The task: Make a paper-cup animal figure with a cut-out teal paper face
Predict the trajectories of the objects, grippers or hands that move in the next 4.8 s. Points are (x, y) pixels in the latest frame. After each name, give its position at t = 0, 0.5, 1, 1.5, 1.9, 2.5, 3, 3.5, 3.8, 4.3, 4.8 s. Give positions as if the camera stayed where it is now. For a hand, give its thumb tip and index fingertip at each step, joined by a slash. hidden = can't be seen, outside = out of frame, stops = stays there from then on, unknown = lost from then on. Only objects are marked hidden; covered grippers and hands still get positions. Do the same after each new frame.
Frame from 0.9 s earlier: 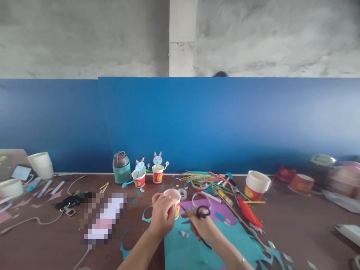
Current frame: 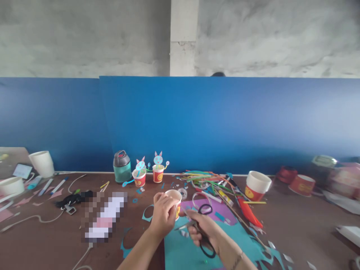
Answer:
small red paper cup: (174, 203) (175, 203) (176, 202) (173, 202) (171, 201) (173, 200) (179, 202) (180, 206) stops
black-handled scissors: (199, 225) (198, 222) (196, 215) (199, 219) (191, 227) stops
pale orange straw: hidden hidden hidden hidden hidden hidden (215, 191) (194, 181) (194, 181) (195, 179) (194, 181)
left hand: (175, 205)/(180, 207) (177, 206)/(181, 208) (178, 205)/(182, 206) (172, 201)/(177, 201) (169, 200)/(173, 200) (177, 208)/(168, 187) (179, 211)/(174, 190) (184, 212)/(176, 192) stops
right hand: (186, 210)/(180, 216) (186, 209)/(180, 215) (187, 210)/(184, 218) (187, 209)/(185, 216) (207, 212)/(199, 205) (237, 213)/(232, 211) (216, 188)/(215, 192) (191, 183)/(191, 186) stops

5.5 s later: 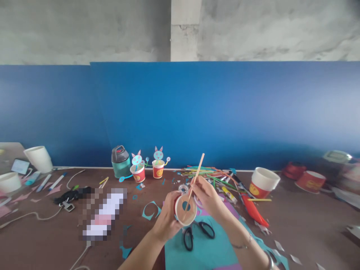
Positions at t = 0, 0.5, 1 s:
small red paper cup: (185, 209) (184, 208) (175, 195)
pale orange straw: (193, 184) (190, 194) (176, 197)
left hand: (187, 216)/(181, 195) (185, 212)/(182, 196) (178, 201)/(170, 186)
right hand: (191, 183)/(191, 189) (187, 192)/(190, 200) (183, 197)/(190, 210)

